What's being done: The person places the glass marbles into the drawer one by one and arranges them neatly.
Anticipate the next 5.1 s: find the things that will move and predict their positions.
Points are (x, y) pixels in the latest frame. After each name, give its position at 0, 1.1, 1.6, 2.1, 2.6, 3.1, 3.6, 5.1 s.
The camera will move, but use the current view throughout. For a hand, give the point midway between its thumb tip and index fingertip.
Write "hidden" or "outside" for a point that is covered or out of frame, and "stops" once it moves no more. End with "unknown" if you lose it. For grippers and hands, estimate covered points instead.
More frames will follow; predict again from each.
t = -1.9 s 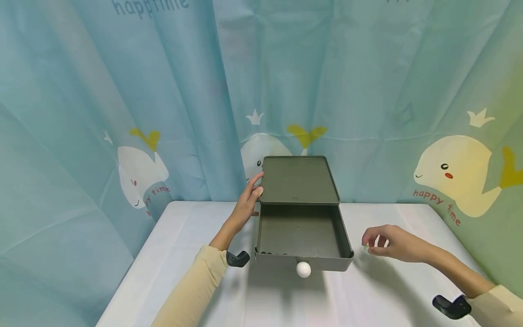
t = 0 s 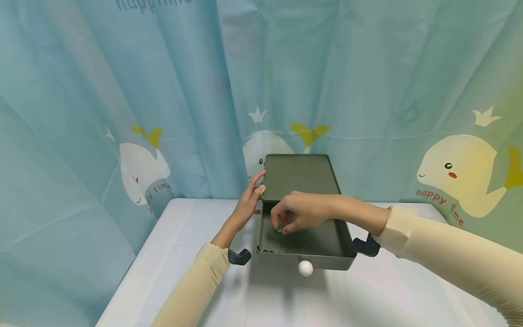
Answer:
green glass marble: (280, 230) (284, 235) (284, 242) (283, 250) (283, 250) (283, 250) (283, 250) hidden
dark green drawer with white knob: (305, 239) (305, 239) (305, 239) (305, 239) (305, 239) (305, 239) (304, 238) (302, 220)
right hand: (281, 233) (286, 238) (285, 236) (285, 232) (315, 259) (327, 279) (313, 281) (302, 238)

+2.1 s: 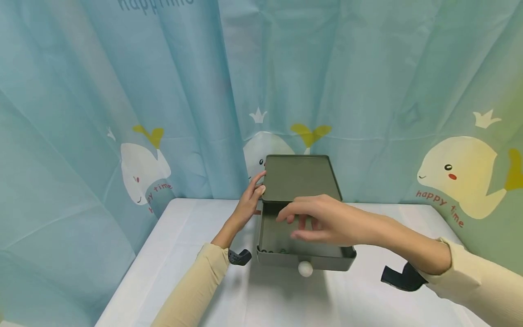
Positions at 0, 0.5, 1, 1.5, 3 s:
dark green drawer with white knob: (304, 242) (304, 242) (304, 242) (305, 238) (303, 220)
right hand: (286, 232) (316, 259) (327, 279) (313, 281) (302, 238)

